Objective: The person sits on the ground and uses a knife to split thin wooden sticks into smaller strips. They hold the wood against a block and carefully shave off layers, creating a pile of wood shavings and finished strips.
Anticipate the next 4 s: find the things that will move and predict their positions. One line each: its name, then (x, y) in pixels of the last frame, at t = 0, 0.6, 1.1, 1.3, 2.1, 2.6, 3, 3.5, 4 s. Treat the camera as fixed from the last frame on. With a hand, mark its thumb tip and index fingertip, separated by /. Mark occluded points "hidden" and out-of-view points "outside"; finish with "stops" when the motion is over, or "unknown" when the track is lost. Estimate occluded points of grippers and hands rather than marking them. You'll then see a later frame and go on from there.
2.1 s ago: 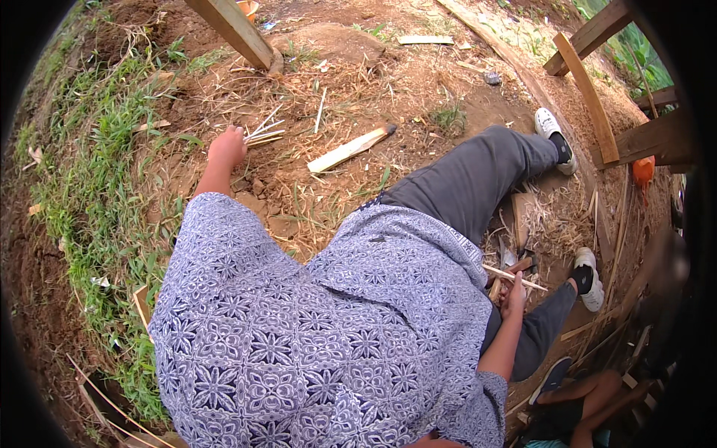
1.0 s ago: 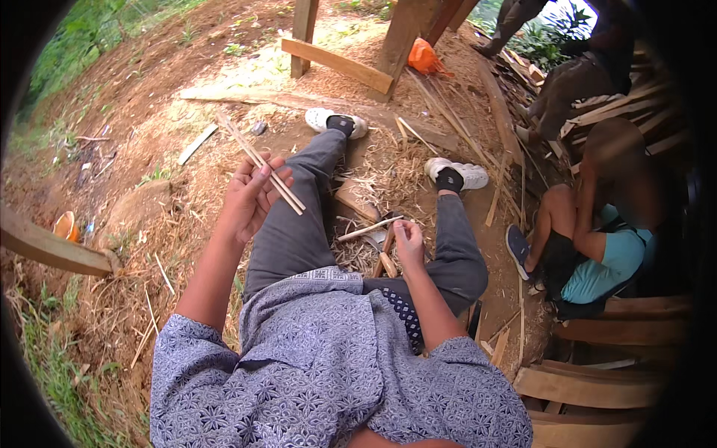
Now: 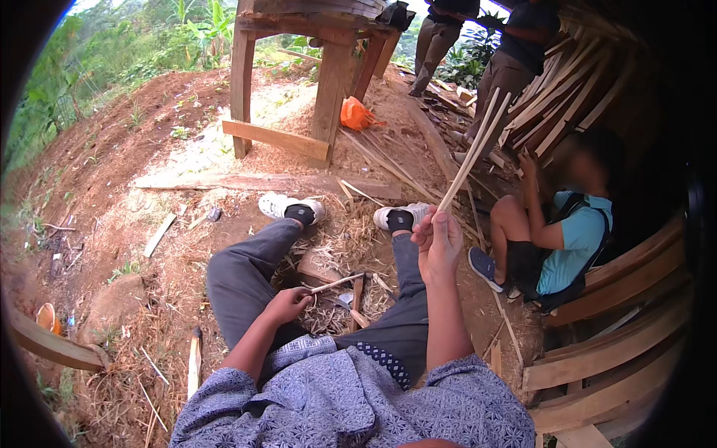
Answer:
bunch of thin wooden strips: (470, 157) (458, 143) (442, 142) (443, 136) (457, 93) (464, 59) (464, 55) (446, 69) hidden
left hand: (313, 301)/(313, 294) (313, 322)/(313, 314) (313, 301)/(311, 287) (313, 312)/(309, 295) (320, 312)/(316, 298) (322, 312)/(318, 300) (322, 312)/(319, 300) (319, 312)/(316, 299) (310, 301)/(307, 296)
right hand: (439, 214)/(427, 209) (440, 203)/(430, 197) (441, 183)/(433, 182) (444, 176)/(437, 176) (447, 130)/(445, 134) (458, 92)/(459, 102) (458, 85)/(459, 93) (444, 81)/(441, 89) (364, 238)/(367, 247)

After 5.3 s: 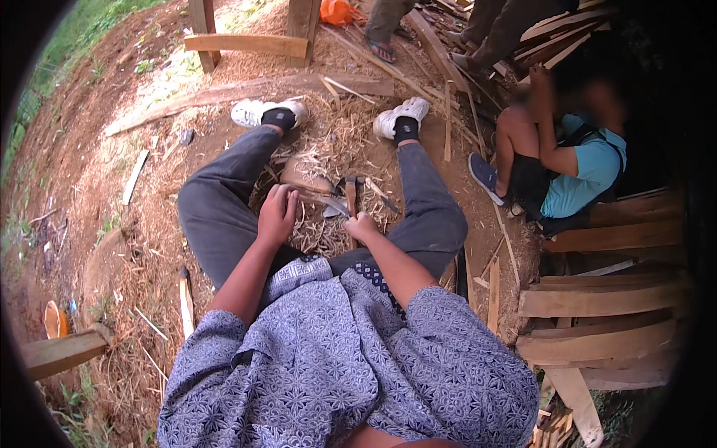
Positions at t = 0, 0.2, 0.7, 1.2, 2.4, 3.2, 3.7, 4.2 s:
short pale wooden stick: (305, 198) (293, 192) (311, 214) (317, 220) (323, 226) (326, 234) stops
knife with wooden handle: (346, 214) (355, 213) (329, 216) (330, 220) (332, 219) (335, 228) stops
left hand: (296, 193)/(294, 192) (295, 194)/(291, 192) (310, 226)/(307, 216) (317, 244)/(319, 229) (323, 252)/(325, 244) (331, 250)/(327, 241) stops
right hand: (343, 223)/(356, 221) (350, 214)/(360, 215) (333, 224)/(334, 221) (333, 227)/(332, 222) (334, 226)/(341, 226) (335, 231)/(339, 231) (337, 235)/(342, 236) (337, 237)/(340, 235)

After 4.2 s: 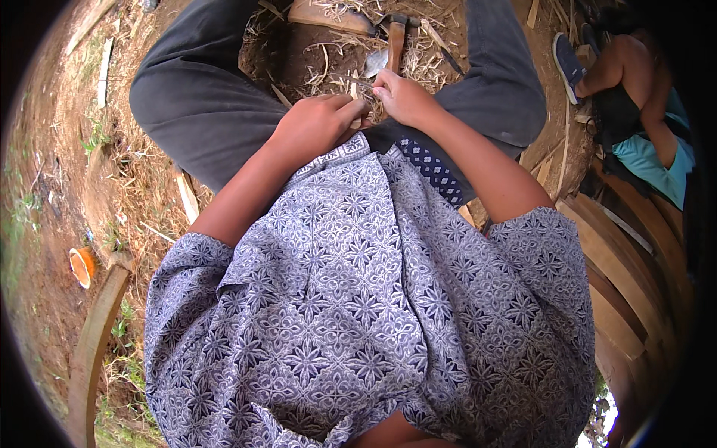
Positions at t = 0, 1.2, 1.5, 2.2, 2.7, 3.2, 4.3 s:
knife with wooden handle: (376, 87) (371, 83) (360, 74) (365, 79) (372, 96) (354, 78) (362, 77)
right hand: (372, 90)/(377, 87) (367, 85)/(375, 82) (360, 74)/(365, 76) (362, 82)/(368, 81) (376, 97)/(383, 98) (355, 77)/(362, 75) (361, 77)/(369, 75)

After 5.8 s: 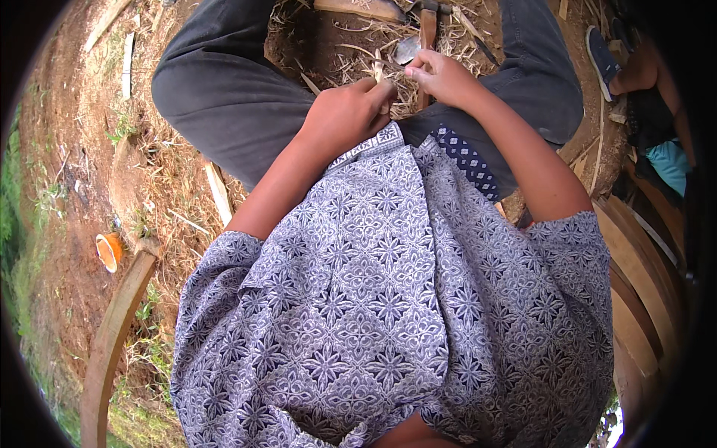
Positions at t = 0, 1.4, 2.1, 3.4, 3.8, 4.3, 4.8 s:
knife with wooden handle: (406, 71) (403, 82) (407, 72) (391, 58) (405, 75) (396, 62) (406, 73)
left hand: (385, 112)/(384, 97) (392, 111)/(380, 105) (395, 101)/(385, 96) (403, 102)/(381, 91) (394, 97)/(383, 94) (388, 107)/(385, 102) (388, 111)/(389, 104)
right hand: (406, 72)/(415, 73) (404, 82)/(411, 83) (405, 75)/(412, 74) (390, 58)/(398, 58) (406, 76)/(415, 77) (396, 65)/(405, 64) (405, 76)/(415, 75)

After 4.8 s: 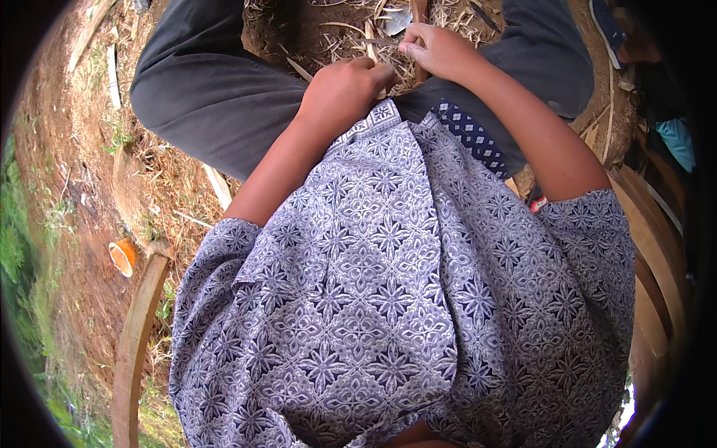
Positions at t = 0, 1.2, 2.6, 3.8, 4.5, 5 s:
short pale wooden stick: (372, 54) (376, 51) (378, 53) outside outside (356, 56)
knife with wooden handle: (400, 45) (392, 28) (395, 41) (479, 40) (464, 42) (442, 43)
left hand: (384, 88)/(384, 81) (380, 88)/(385, 73) (376, 89)/(385, 73) outside (357, 4)/outside (382, 68)/(374, 62)
right hand: (399, 48)/(409, 47) (390, 29)/(397, 26) (392, 43)/(406, 43) (483, 24)/(473, 24) (464, 10)/(457, 10) (434, 27)/(429, 21)

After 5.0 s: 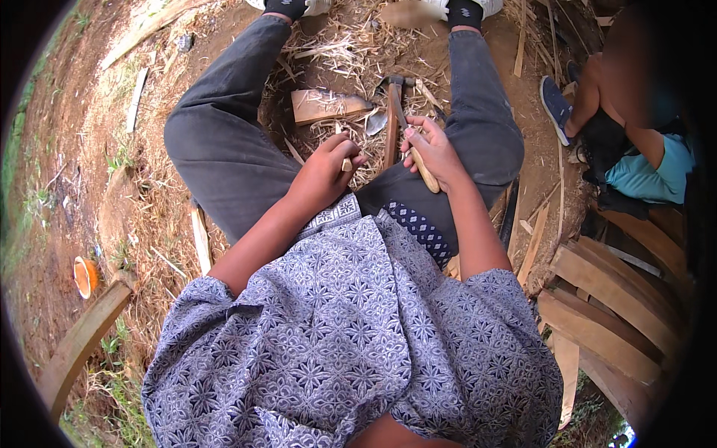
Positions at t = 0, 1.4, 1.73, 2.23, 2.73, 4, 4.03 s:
short pale wooden stick: (343, 150) (336, 129) (338, 130) (337, 130) (335, 130) (329, 83) (333, 87)
knife with wooden handle: (411, 143) (364, 121) (354, 119) (367, 121) (354, 119) (341, 106) (341, 104)
left hand: (361, 162)/(356, 157) (358, 144)/(346, 139) (363, 148)/(351, 141) (358, 143)/(348, 139) (354, 139)/(345, 138) (325, 52)/(336, 36) (329, 54)/(338, 33)
right hand: (407, 130)/(404, 124) (362, 116)/(368, 121) (353, 118)/(361, 120) (364, 120)/(371, 124) (354, 121)/(361, 120) (344, 115)/(347, 105) (342, 114)/(346, 102)

